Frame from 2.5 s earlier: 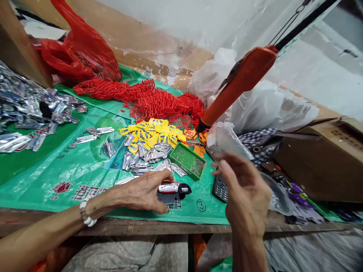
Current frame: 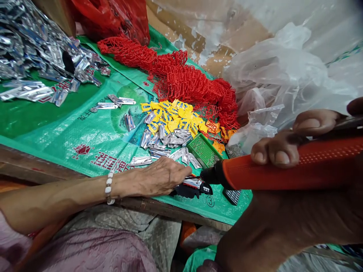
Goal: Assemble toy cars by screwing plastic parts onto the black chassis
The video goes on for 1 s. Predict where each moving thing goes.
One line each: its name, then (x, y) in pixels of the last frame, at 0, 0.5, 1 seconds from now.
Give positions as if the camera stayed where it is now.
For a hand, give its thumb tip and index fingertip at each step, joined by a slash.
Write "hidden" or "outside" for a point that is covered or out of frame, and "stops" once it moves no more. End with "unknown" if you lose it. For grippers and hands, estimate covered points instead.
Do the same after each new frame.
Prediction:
orange electric screwdriver: (286, 168) (311, 129) (334, 91)
left hand: (171, 175)/(178, 182) (171, 175)/(181, 181) (181, 201)/(191, 175)

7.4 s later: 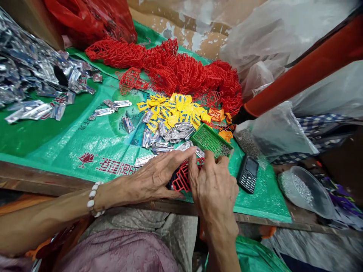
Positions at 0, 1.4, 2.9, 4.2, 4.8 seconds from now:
black toy car chassis: (184, 175) (184, 175) (186, 182) (190, 183) (191, 182)
red plastic roll cage frame: (185, 175) (185, 175) (189, 180) (194, 180) (194, 180)
left hand: (183, 200)/(192, 151) (180, 194)/(177, 136) (180, 190)/(189, 171) (188, 183)/(189, 171) (190, 191)/(190, 172)
right hand: (191, 160)/(192, 151) (193, 185)/(193, 165) (209, 169)/(202, 160) (161, 117)/(165, 113) (171, 110)/(170, 113)

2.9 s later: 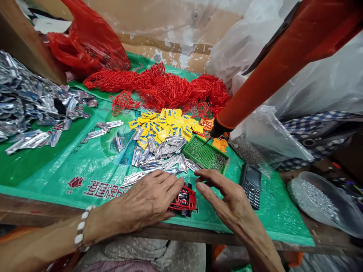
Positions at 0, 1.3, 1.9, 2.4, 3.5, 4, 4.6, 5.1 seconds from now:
black toy car chassis: (179, 201) (181, 203) (183, 201) (177, 197) (170, 196) (177, 195) (176, 195) (174, 197)
red plastic roll cage frame: (183, 199) (185, 200) (186, 198) (179, 193) (168, 194) (180, 194) (180, 195) (177, 196)
yellow plastic roof panel: hidden hidden (162, 118) (195, 185) (176, 192) stops
left hand: (173, 211)/(181, 188) (179, 203)/(180, 188) (182, 212)/(181, 189) (173, 204)/(176, 186) (175, 203)/(176, 164) (169, 201)/(179, 197) (169, 204)/(178, 194) (172, 206)/(176, 184)
right hand: (198, 186)/(193, 176) (153, 133)/(157, 128) (160, 125)/(160, 129) (199, 182)/(196, 182) (167, 201)/(176, 191) (169, 201)/(186, 199) (174, 201)/(174, 186) (175, 203)/(173, 184)

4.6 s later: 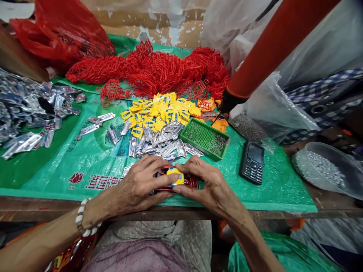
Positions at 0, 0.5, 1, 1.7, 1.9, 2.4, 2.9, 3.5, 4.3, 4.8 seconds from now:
orange electric screwdriver: (272, 49) (272, 49) (272, 49) (272, 49) outside outside (301, 22) (299, 19) (287, 28) (289, 23)
black toy car chassis: (176, 180) (173, 182) (171, 180) (176, 180) (177, 180) (182, 178) stops
red plastic roll cage frame: (179, 179) (176, 181) (174, 180) (180, 178) (180, 178) (186, 176) stops
yellow plastic roof panel: (175, 177) (175, 177) (171, 177) (175, 178) (175, 177) (181, 175) stops
left hand: (169, 189)/(177, 179) (172, 190)/(174, 169) (172, 191)/(174, 169) (170, 186)/(177, 181) (171, 185)/(178, 179) (175, 183)/(183, 178) (177, 184)/(188, 179) stops
right hand: (173, 186)/(173, 171) (174, 187)/(171, 169) (173, 187)/(170, 171) (249, 127)/(257, 113) (239, 52)/outside (250, 29)/(259, 17) (221, 68)/(238, 56) (222, 67)/(238, 57) (213, 74)/(230, 75) (214, 71)/(232, 63)

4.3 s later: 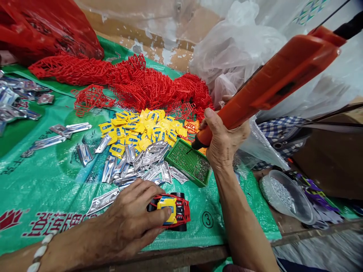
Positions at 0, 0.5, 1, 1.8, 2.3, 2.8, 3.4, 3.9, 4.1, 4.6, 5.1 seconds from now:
orange electric screwdriver: (267, 87) (269, 84) (263, 87) (256, 85) (258, 83) (267, 84) hidden hidden hidden hidden hidden
black toy car chassis: (168, 212) (169, 212) (169, 212) (169, 213) (169, 213) (169, 213) (165, 219) stops
red plastic roll cage frame: (172, 211) (172, 211) (172, 211) (172, 211) (172, 211) (171, 211) (167, 216) (166, 217) stops
left hand: (160, 220)/(170, 216) (160, 220)/(171, 217) (161, 219)/(170, 216) (160, 219)/(169, 217) (159, 219)/(169, 217) (161, 222)/(170, 217) (172, 225)/(172, 207) (172, 225)/(171, 199) (173, 224)/(171, 200) (173, 224)/(168, 204) (174, 224)/(166, 209)
right hand: (206, 108)/(219, 110) (207, 107)/(222, 101) (205, 109)/(219, 105) (200, 108)/(213, 105) (201, 106)/(215, 105) (212, 101)/(225, 99) unknown

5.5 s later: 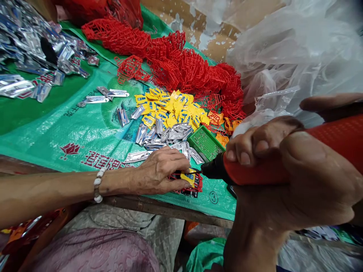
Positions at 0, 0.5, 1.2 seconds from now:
left hand: (196, 186)/(186, 176) (195, 186)/(186, 176) (195, 176)/(196, 167)
right hand: (287, 135)/(271, 160) (276, 130)/(275, 158) unknown

